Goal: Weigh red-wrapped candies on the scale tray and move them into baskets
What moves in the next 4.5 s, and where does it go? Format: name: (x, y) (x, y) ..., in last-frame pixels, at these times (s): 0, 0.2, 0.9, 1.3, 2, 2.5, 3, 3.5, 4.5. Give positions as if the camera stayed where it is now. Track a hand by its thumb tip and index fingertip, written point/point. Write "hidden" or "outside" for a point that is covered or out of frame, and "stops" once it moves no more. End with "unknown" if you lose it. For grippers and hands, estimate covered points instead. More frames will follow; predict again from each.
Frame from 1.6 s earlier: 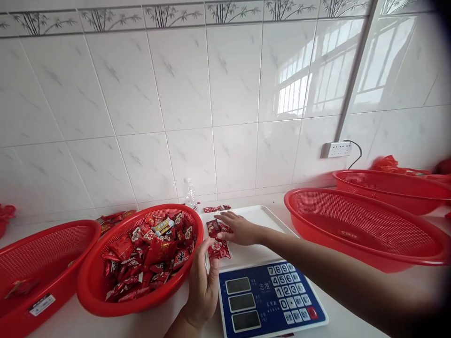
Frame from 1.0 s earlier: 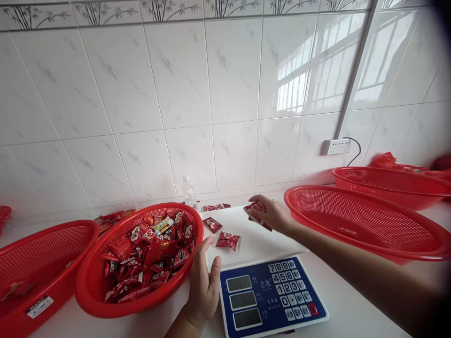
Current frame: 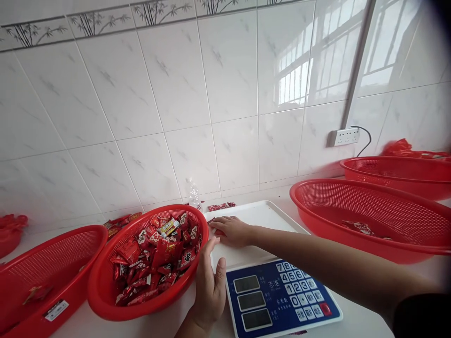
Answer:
pair of red-wrapped candies: (214, 231) (219, 230) (335, 205) hidden hidden hidden hidden hidden hidden
bunch of red-wrapped candies: hidden hidden hidden hidden hidden (181, 248) (222, 239) (229, 226) (229, 226)
left hand: (219, 259)/(215, 238) (220, 259)/(216, 239) (221, 259)/(218, 240) (224, 260)/(221, 242) (181, 280)/(195, 251) (181, 263)/(187, 252) (227, 217)/(220, 210) (191, 273)/(195, 255) (202, 217)/(200, 210)
right hand: (212, 237)/(206, 226) (220, 232)/(214, 230) (328, 196)/(326, 193) (252, 252)/(243, 233) (250, 266)/(242, 253) stops

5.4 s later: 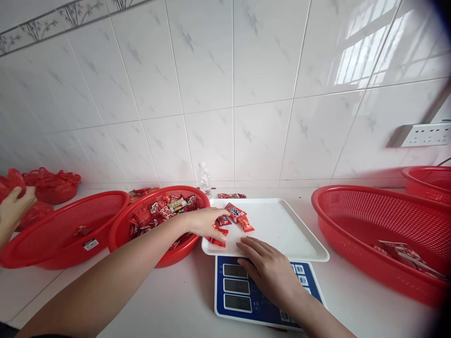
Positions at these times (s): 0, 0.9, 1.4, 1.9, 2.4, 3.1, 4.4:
bunch of red-wrapped candies: (233, 214) (233, 214) (246, 219) (236, 227) (243, 223) (245, 223) (235, 219)
orange-red wrapped candies: (221, 236) (245, 223) (236, 230) (226, 238) (237, 233) hidden hidden
left hand: (222, 241)/(230, 217) (244, 239)/(237, 216) (260, 228)/(251, 209) (245, 216)/(241, 209) (246, 213)/(245, 210) (252, 231)/(242, 220) (253, 264)/(253, 270)
right hand: (243, 255)/(236, 245) (244, 254)/(237, 248) (244, 257)/(236, 247) (245, 257)/(237, 249) (245, 256)/(237, 250) (244, 256)/(236, 251) (245, 253)/(237, 235)

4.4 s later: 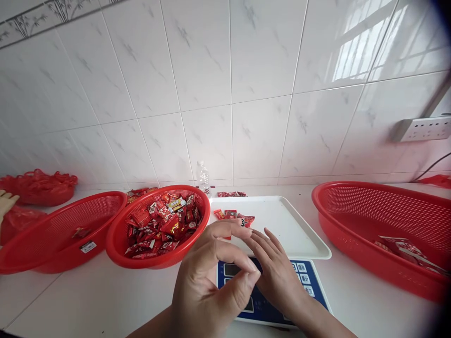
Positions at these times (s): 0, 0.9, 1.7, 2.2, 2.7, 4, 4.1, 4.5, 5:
bunch of red-wrapped candies: (236, 219) (236, 219) (240, 223) (245, 226) hidden (239, 226) (243, 220) (243, 224) (244, 226)
left hand: (255, 267)/(256, 274) (252, 278)/(244, 252) (246, 228)/(240, 211) (251, 244)/(251, 213) unknown
right hand: (246, 253)/(237, 234) (252, 251)/(243, 243) (252, 244)/(244, 237) (260, 237)/(256, 233) (243, 249)/(241, 230) (245, 247)/(242, 233) (246, 247)/(243, 233) (246, 247)/(244, 237) (245, 248)/(243, 240)

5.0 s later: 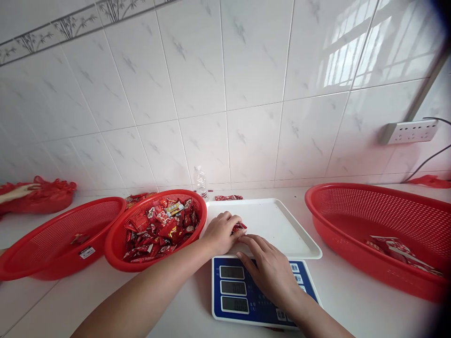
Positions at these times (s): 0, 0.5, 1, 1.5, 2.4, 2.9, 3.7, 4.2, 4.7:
bunch of red-wrapped candies: (239, 228) (235, 235) (229, 235) (226, 233) (235, 239) (231, 234) (235, 231) (238, 228) (241, 227)
left hand: (245, 230)/(243, 227) (243, 226)/(241, 225) (232, 217)/(235, 216) (226, 219)/(229, 210) (237, 239)/(239, 227) (226, 227)/(228, 223) (244, 237)/(238, 217) (244, 234)/(245, 222) (245, 233)/(241, 217)
right hand: (240, 250)/(238, 242) (240, 249)/(238, 242) (240, 249)/(237, 241) (240, 249)/(236, 240) (247, 244)/(244, 248) (246, 246)/(240, 236) stops

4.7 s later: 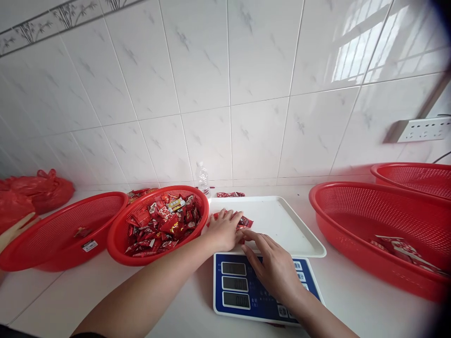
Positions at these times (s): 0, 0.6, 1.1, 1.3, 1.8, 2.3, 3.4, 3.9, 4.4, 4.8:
bunch of red-wrapped candies: (243, 223) (247, 227) (243, 229) (243, 229) (234, 230) (226, 232) (347, 195) hidden hidden hidden
left hand: (247, 230)/(244, 214) (253, 226)/(248, 219) (248, 236)/(253, 223) (251, 239)/(253, 220) (218, 223)/(218, 213) (211, 235)/(211, 220) (210, 236)/(212, 223) (212, 236)/(213, 223) (218, 236)/(224, 231) (188, 226)/(194, 223)
right hand: (246, 244)/(241, 234) (248, 243)/(243, 234) (247, 244)/(242, 236) (247, 243)/(242, 234) (248, 242)/(242, 230) (219, 245)/(216, 220) (322, 192)/(335, 190) unknown

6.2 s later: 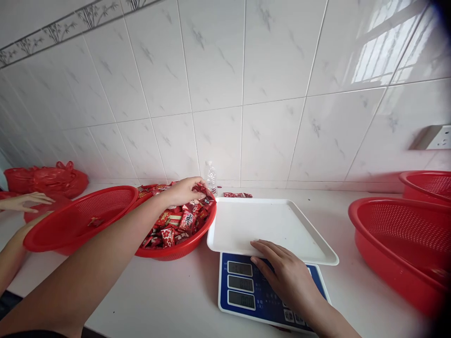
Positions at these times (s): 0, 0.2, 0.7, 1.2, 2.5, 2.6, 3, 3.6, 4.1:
handful of red-wrapped candies: (204, 191) (227, 204) (239, 223) (256, 229) (244, 226) stops
small red-wrapped candy: hidden hidden hidden hidden hidden hidden hidden (190, 202) (225, 210)
left hand: (204, 196)/(208, 192) (227, 199)/(231, 193) (240, 210)/(244, 199) (263, 227)/(258, 227) (200, 224)/(202, 220) (201, 226)/(201, 222) (201, 225)/(198, 226) (194, 205)/(185, 206) (224, 211)/(218, 213)

